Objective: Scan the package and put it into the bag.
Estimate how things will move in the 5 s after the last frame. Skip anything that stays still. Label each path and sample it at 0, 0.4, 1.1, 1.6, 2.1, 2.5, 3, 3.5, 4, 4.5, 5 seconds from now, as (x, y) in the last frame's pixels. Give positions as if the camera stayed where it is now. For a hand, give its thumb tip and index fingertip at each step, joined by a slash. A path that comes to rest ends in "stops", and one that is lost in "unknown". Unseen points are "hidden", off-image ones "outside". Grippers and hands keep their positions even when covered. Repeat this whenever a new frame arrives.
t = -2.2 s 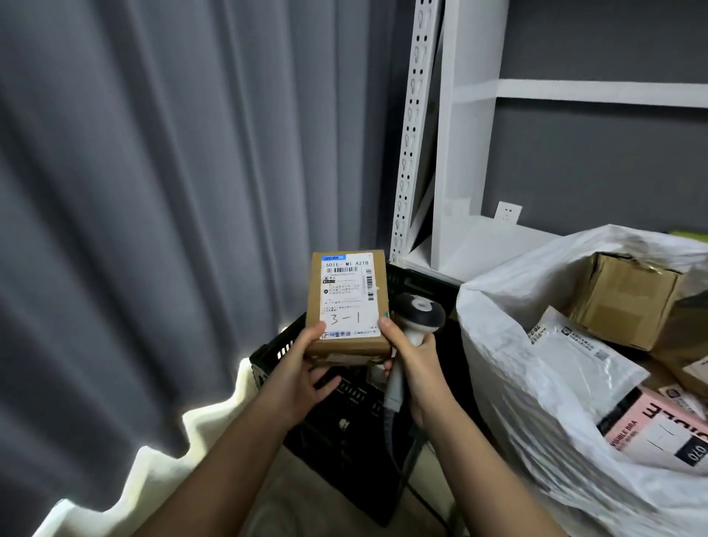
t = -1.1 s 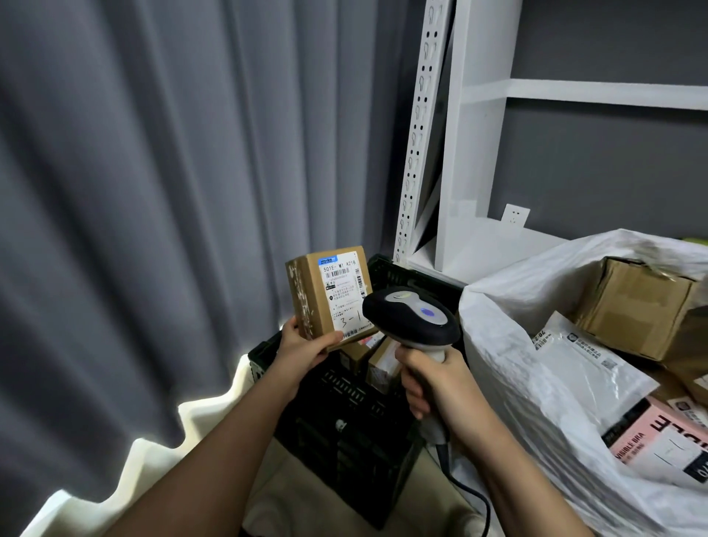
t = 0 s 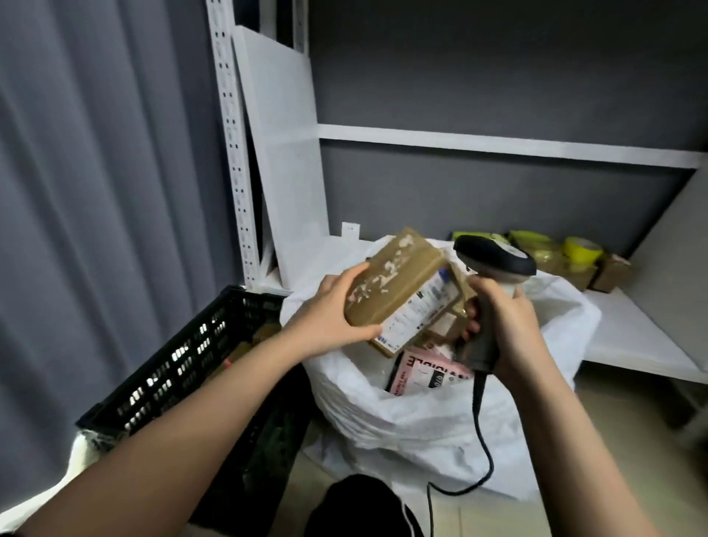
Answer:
handheld barcode scanner: (491, 277) (535, 315) (356, 290) (250, 317) (277, 306) (274, 309) (270, 311) (257, 310) (236, 298) (256, 312) (241, 320)
brown cardboard box marked 3-1: (403, 292) (463, 340) (394, 382) stops
P&G cardboard box marked 3-2: hidden hidden (275, 330) (275, 330) (275, 330) (257, 332) (259, 338) (243, 340) (184, 320) (158, 303) (178, 313)
left hand: (382, 329)/(370, 260) (442, 370)/(454, 315) (260, 290)/(260, 301) (225, 356)/(209, 333) (268, 353)/(270, 325) (264, 347)/(248, 331) (255, 337)/(239, 349) (229, 340)/(224, 350) (180, 333)/(150, 332) (171, 357)/(97, 315) (142, 348)/(145, 327)
right hand: (466, 278)/(475, 282) (511, 311)/(519, 321) (335, 294)/(338, 298) (232, 323)/(236, 326) (266, 311)/(266, 312) (264, 311)/(265, 315) (260, 314)/(262, 317) (247, 318)/(255, 316) (219, 302)/(230, 300) (225, 305)/(248, 303) (217, 299)/(208, 306)

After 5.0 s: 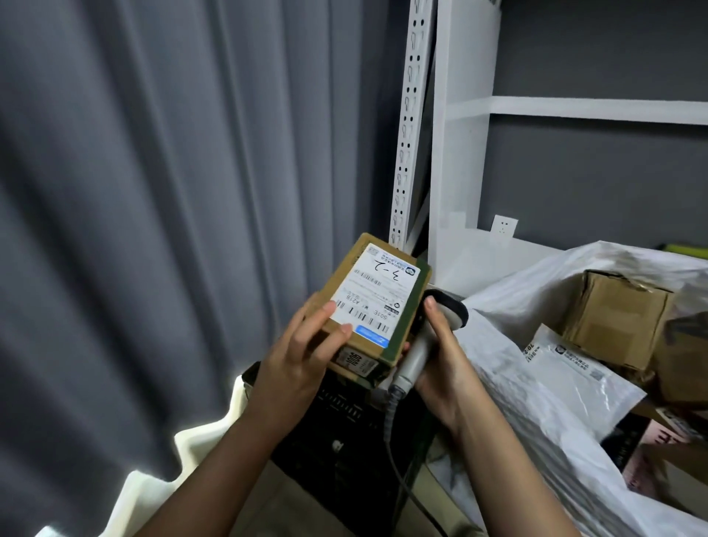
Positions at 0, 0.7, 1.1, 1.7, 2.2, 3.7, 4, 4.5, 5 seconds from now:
handheld barcode scanner: (434, 327) (428, 316) (440, 305) (425, 310) (397, 335) (592, 327) outside outside (587, 324)
P&G cardboard box marked 3-2: (371, 304) (355, 292) (317, 366) (354, 341) (325, 323) (445, 283) (657, 343) (614, 388) (621, 394)
left hand: (331, 337)/(342, 316) (361, 343)/(331, 318) (295, 319)/(265, 294) (334, 369)/(333, 342) (327, 351)/(298, 332) (441, 318)/(401, 281) (683, 387)/(598, 293) (677, 397)/(592, 349) (425, 292)/(422, 301)
right hand: (416, 296)/(390, 299) (380, 310)/(394, 304) (394, 311)/(414, 297) (390, 317)/(398, 301) (380, 346)/(385, 356) (557, 325)/(556, 333) outside outside (552, 323)/(558, 332)

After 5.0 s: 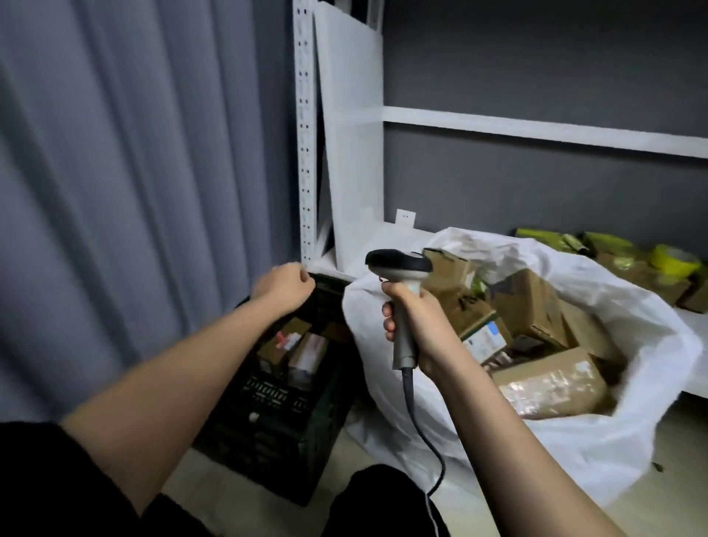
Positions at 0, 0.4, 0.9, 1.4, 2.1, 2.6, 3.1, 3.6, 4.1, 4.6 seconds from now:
handheld barcode scanner: (400, 283) (300, 284) (312, 292) (306, 288) (325, 304) (298, 301) (292, 308) (317, 303) (532, 262) (639, 289)
small cardboard box with red-printed white tape: (308, 358) (308, 358) (308, 358) (299, 347) (272, 309) (245, 293) (241, 294) (264, 291) (448, 220) (543, 257)
left hand: (308, 274)/(309, 282) (285, 339)/(268, 325) (317, 365)/(299, 341) (295, 334)/(279, 342) (248, 334)/(242, 328) (235, 325)/(231, 319) (233, 328)/(228, 318) (250, 319)/(232, 311) (429, 225)/(382, 217) (543, 237)/(483, 230)
right hand: (381, 285)/(384, 291) (288, 290)/(291, 294) (302, 296)/(305, 300) (293, 298)/(299, 299) (301, 307)/(304, 311) (279, 310)/(289, 326) (272, 320)/(286, 331) (299, 313)/(307, 319) (502, 261)/(508, 272) (610, 285)/(613, 291)

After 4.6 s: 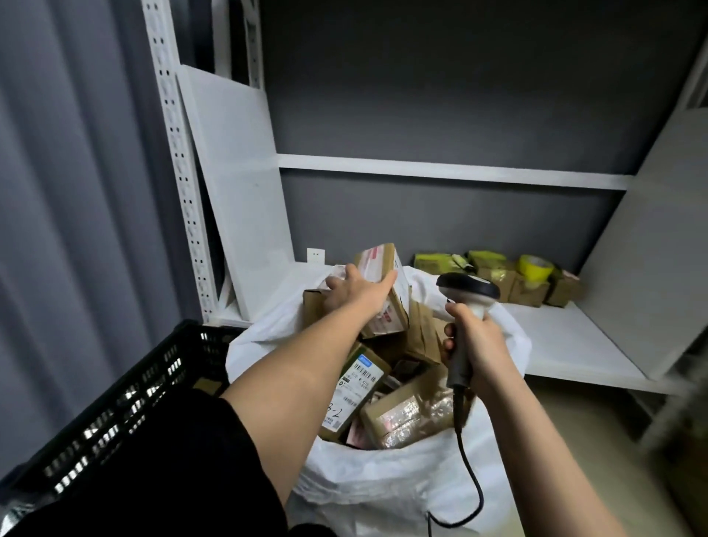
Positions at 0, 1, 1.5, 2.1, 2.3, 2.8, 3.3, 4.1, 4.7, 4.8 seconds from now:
handheld barcode scanner: (466, 306) (173, 328) (179, 350) (194, 353) (192, 354) (166, 335) (168, 365) (170, 361) (151, 384) (149, 388)
small cardboard box with red-printed white tape: (379, 290) (254, 322) stops
long cardboard box with red sticker: (191, 414) (191, 414) (191, 414) (196, 411) (194, 410) (159, 398) (114, 388) (133, 359) (95, 368) (92, 370)
left hand: (393, 268)/(349, 267) (127, 359)/(122, 360) (168, 421)/(150, 405) (185, 435)/(163, 420) (191, 425)/(157, 422) (99, 382)/(90, 397) outside/(36, 405) (86, 404)/(81, 398) (54, 422)/outside (50, 426)/outside
right hand: (445, 306)/(449, 310) (157, 333)/(163, 341) (167, 358)/(170, 360) (183, 360)/(187, 363) (180, 361)/(185, 364) (151, 346)/(157, 347) (148, 379)/(154, 382) (148, 373)/(157, 379) (124, 404)/(146, 400) (124, 407)/(146, 406)

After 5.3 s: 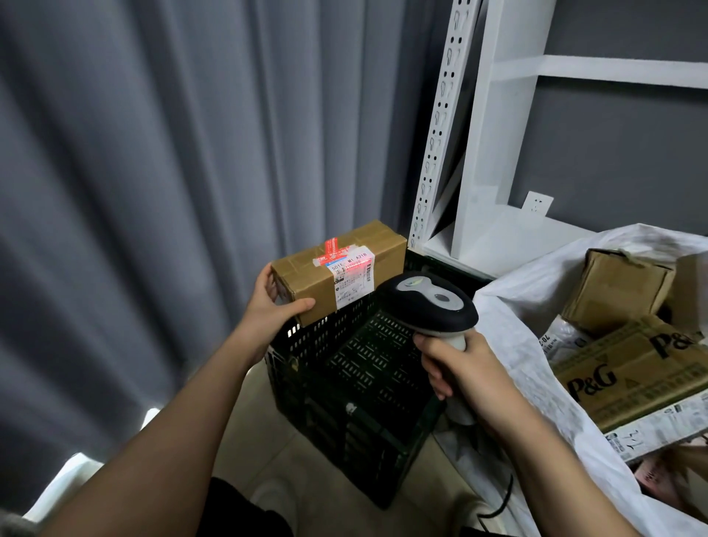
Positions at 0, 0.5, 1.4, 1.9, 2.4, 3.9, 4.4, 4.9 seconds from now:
handheld barcode scanner: (431, 322) (430, 324) (423, 324) (428, 324) (666, 301) outside (467, 235) (433, 260)
long cardboard box with red sticker: (338, 271) (337, 274) (338, 275) (338, 276) (408, 221) hidden hidden hidden
left hand: (315, 308)/(280, 267) (311, 308)/(279, 267) (312, 309)/(279, 269) (319, 310)/(283, 269) (393, 260)/(349, 239) (699, 235)/(681, 243) (389, 275)/(386, 278) (405, 332)/(401, 304)
right hand: (413, 339)/(431, 350) (411, 343)/(429, 356) (405, 338)/(424, 350) (407, 337)/(426, 347) (619, 307)/(640, 319) outside (443, 244)/(450, 252) (421, 266)/(423, 269)

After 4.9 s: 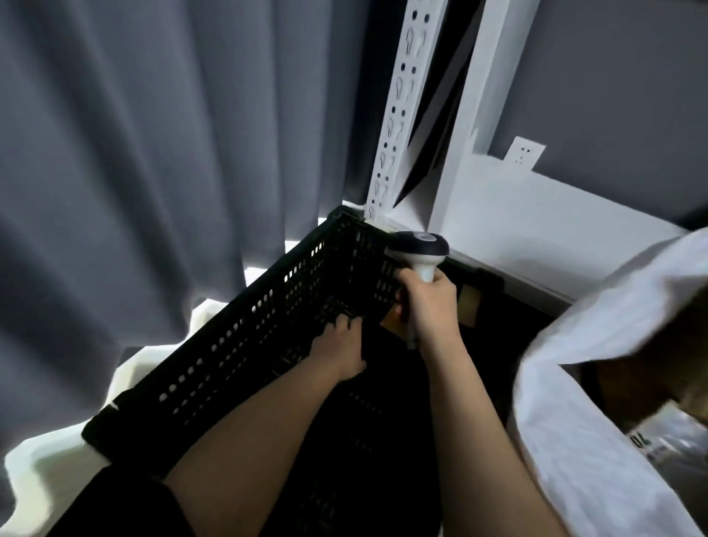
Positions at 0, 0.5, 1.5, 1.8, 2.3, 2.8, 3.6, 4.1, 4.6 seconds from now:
handheld barcode scanner: (418, 261) (461, 266) (442, 273) (441, 287) (605, 461) (666, 530) outside hidden hidden
small orange-brown cardboard box: (395, 322) (395, 322) (327, 327) (341, 318) (363, 452) outside (349, 412) (302, 412) (294, 397)
left hand: (366, 360)/(358, 313) (383, 347)/(402, 309) (327, 341)/(338, 292) (343, 358)/(315, 296) (306, 511)/(282, 372) outside (351, 501)/(257, 357) (289, 469)/(210, 346) (281, 453)/(200, 342)
right hand: (396, 271)/(402, 277) (440, 267)/(440, 274) (420, 275)/(425, 282) (415, 286)/(419, 294) (523, 451)/(536, 431) outside/(532, 454) outside unknown

